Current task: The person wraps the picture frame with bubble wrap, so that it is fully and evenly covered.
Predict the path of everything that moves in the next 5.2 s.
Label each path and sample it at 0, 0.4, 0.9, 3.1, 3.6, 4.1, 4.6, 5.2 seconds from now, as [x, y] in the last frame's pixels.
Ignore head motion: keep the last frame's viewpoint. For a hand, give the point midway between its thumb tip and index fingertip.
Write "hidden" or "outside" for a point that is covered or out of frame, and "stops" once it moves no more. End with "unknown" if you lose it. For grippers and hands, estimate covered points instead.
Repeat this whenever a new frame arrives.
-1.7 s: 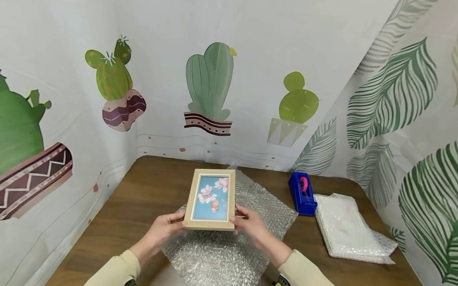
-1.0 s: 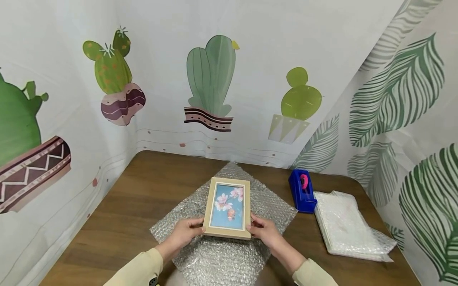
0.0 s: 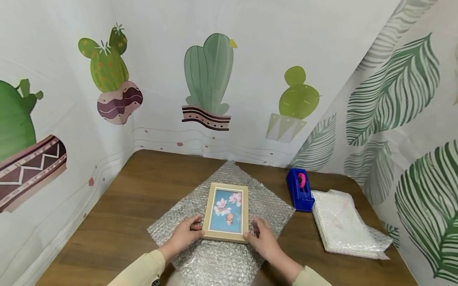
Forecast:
clear bubble wrap sheet: [222, 229] [222, 229] [223, 229] [226, 210] stops
left hand: [203, 224] [206, 223] [209, 225] [208, 210] [201, 218] [198, 213] [230, 228] [232, 229]
right hand: [248, 226] [239, 265] [239, 283] [240, 213] [240, 214] [239, 215] [239, 212] [237, 206]

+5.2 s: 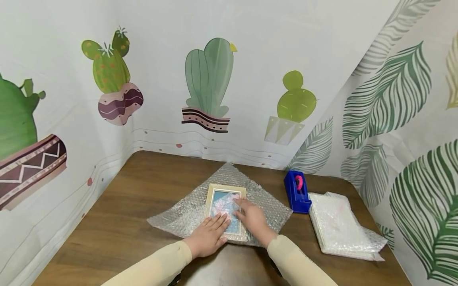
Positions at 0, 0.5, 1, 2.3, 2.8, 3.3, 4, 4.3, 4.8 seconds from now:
right hand: [235, 207] [245, 188] [249, 181] [232, 183] [227, 200] [226, 207] [227, 209] [227, 209] [253, 210]

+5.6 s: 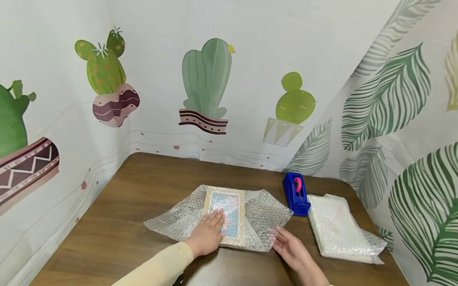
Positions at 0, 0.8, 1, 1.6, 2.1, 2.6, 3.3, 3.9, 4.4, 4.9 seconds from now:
clear bubble wrap sheet: [222, 217] [219, 216] [215, 217] [212, 216] stops
right hand: [277, 227] [263, 199] [253, 195] [231, 198] [220, 204] [218, 205] [223, 199] [225, 213] [237, 248] [235, 242]

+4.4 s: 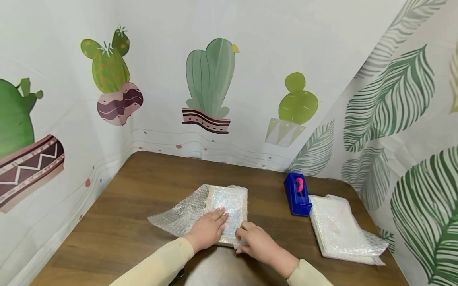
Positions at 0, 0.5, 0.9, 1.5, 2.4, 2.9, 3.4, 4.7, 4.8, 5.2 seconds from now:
left hand: [226, 221] [226, 222] [229, 225] [230, 226] [230, 227] [230, 226] [228, 226] [174, 223] [183, 228] [184, 243]

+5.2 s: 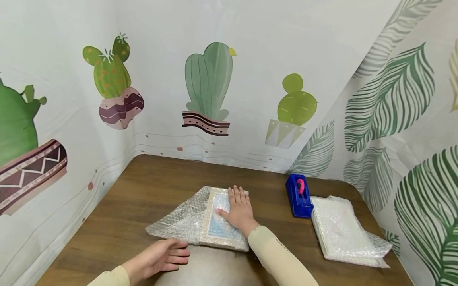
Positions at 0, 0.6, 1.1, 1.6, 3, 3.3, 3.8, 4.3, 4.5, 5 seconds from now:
clear bubble wrap sheet: [214, 219] [216, 218] [216, 217] [224, 219] stops
left hand: [183, 246] [192, 227] [192, 206] [228, 221] [244, 239] [244, 240] [242, 245] [242, 246] stops

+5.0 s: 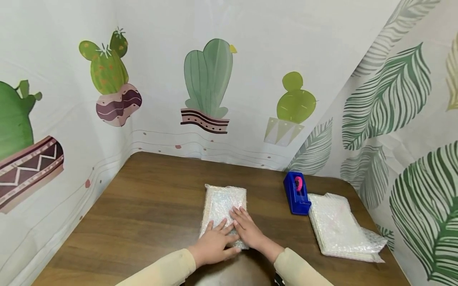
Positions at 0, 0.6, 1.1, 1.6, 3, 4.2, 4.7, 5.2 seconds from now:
left hand: [241, 245] [239, 241] [234, 247] [231, 246] [231, 248] stops
right hand: [232, 218] [231, 218] [230, 219] [231, 220] [307, 196] stops

